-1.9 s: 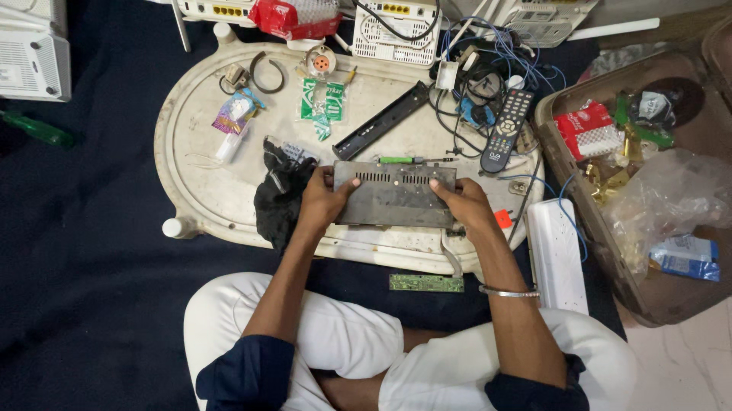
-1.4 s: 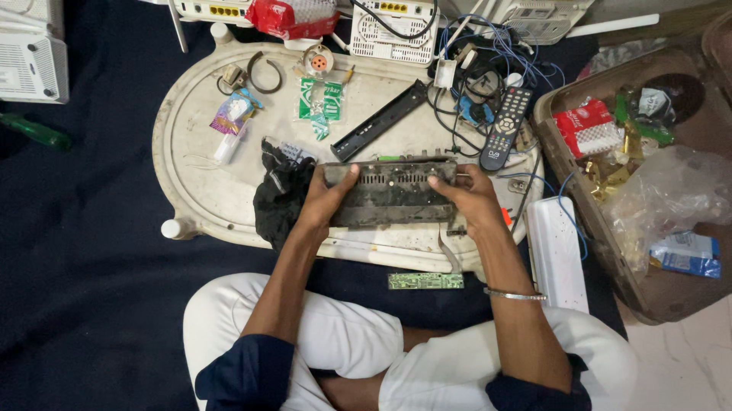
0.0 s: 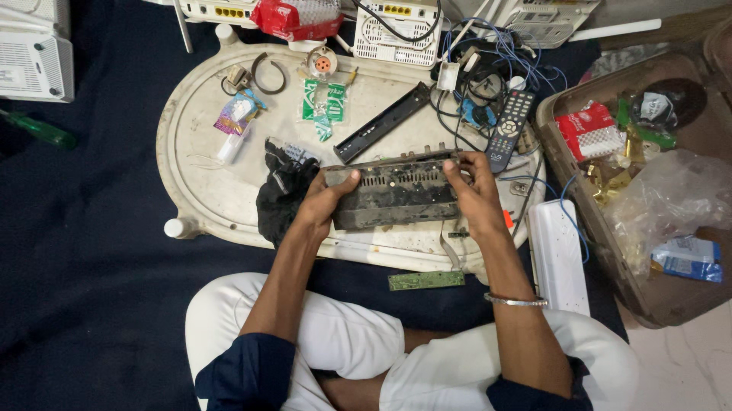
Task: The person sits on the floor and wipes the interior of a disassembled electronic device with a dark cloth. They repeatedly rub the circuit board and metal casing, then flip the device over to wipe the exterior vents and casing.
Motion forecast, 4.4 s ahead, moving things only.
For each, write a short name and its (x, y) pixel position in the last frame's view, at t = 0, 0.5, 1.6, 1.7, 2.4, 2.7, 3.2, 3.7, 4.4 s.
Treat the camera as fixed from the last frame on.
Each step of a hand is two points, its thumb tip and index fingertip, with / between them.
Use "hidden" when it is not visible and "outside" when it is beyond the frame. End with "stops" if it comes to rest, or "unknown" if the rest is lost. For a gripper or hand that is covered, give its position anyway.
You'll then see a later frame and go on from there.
gray metal set-top box: (393, 193) (406, 201) (405, 198) (405, 198) (404, 197) (405, 198) (405, 198) (406, 194) (403, 190)
left hand: (356, 174)/(350, 171) (392, 195)/(376, 147) (412, 206)/(419, 160) (411, 206)/(419, 159) (412, 204)/(420, 159) (409, 202)/(419, 160) (409, 202)/(419, 163) (414, 207)/(396, 154) (411, 212)/(396, 171)
right hand: (447, 163)/(453, 156) (450, 164)/(454, 150) (442, 175)/(446, 150) (444, 172)/(446, 149) (443, 175)/(448, 150) (440, 175)/(448, 148) (441, 172)/(447, 144) (447, 167)/(441, 147) (431, 184)/(434, 150)

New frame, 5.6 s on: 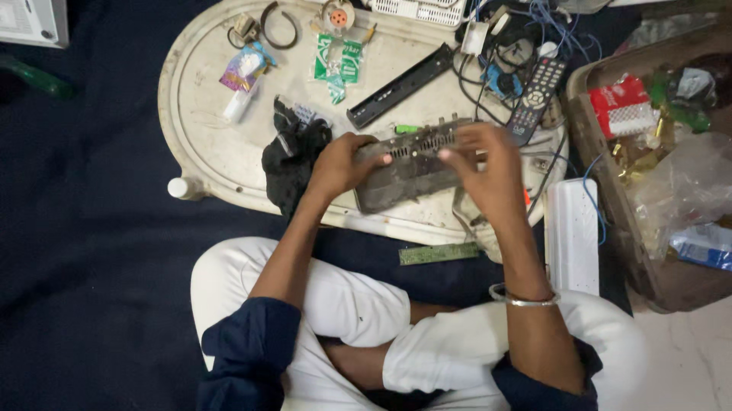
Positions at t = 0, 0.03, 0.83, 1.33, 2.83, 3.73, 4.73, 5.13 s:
left hand: (389, 161)/(372, 142) (389, 161)/(372, 142) (380, 159)/(369, 133) (380, 185)/(381, 150) (376, 179)/(372, 144) stops
right hand: (442, 158)/(458, 137) (432, 165)/(443, 144) (428, 219)/(440, 165) (428, 213)/(439, 164) (435, 210)/(432, 159) (436, 207)/(435, 165) (426, 201)/(429, 157) (426, 199)/(432, 161)

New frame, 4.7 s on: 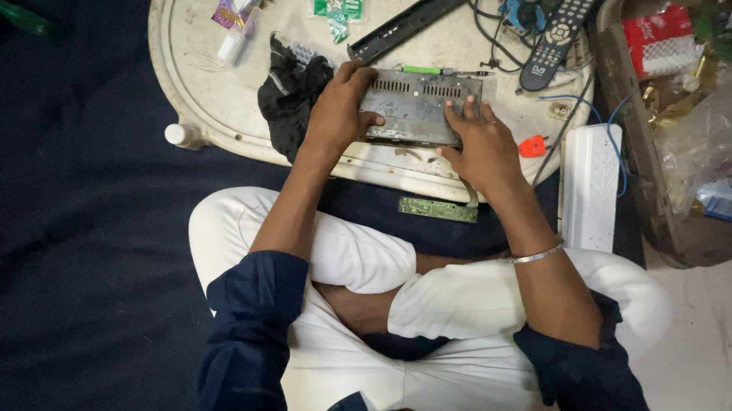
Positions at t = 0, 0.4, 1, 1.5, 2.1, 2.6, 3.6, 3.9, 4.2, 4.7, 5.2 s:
left hand: (380, 122)/(374, 71) (382, 124)/(376, 73) (382, 123)/(375, 73) (381, 129)/(382, 76) (368, 153)/(382, 76) (368, 118)/(346, 71) (383, 85)/(365, 85) (371, 91)/(365, 102) (365, 87)/(369, 90) (372, 76)/(369, 83) (381, 75)/(366, 77)
right hand: (439, 153)/(446, 101) (439, 150)/(448, 106) (448, 145)/(448, 105) (435, 149)/(449, 106) (457, 121)/(489, 87) (453, 114)/(477, 85) (480, 96)/(469, 104) (482, 97)/(475, 108) (480, 94)/(471, 106) (463, 95)/(462, 95) (465, 96)/(471, 96)

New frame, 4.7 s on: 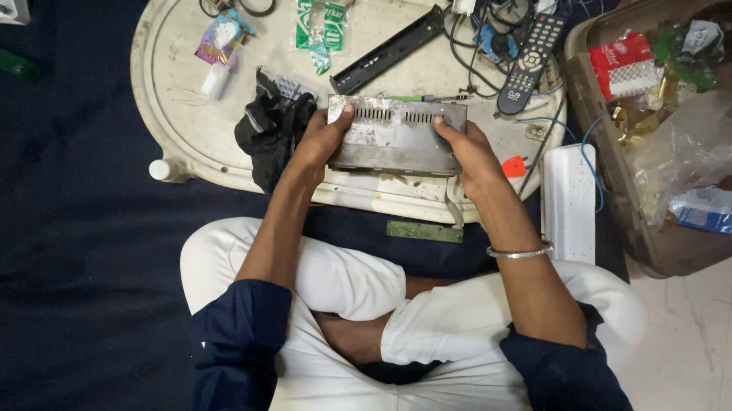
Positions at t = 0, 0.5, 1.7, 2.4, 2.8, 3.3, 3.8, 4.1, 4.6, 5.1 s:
small green circuit board on ribbon cable: (424, 232) (424, 232) (418, 234) (398, 215) (390, 210) stops
left hand: (351, 105)/(349, 110) (359, 104)/(346, 105) (336, 105)/(348, 113) (314, 87)/(337, 119) (313, 90)/(332, 122) (323, 92)/(337, 118) (333, 105)/(339, 119) (331, 104)/(338, 115) (326, 104)/(337, 112) (332, 99)/(345, 118)
right hand: (438, 120)/(437, 118) (439, 121)/(446, 119) (450, 122)/(452, 125) (464, 102)/(450, 116) (477, 99)/(456, 116) (474, 99)/(453, 116) (458, 122)/(450, 115) (457, 122)/(452, 113) (460, 115)/(456, 116) (463, 115)/(451, 120)

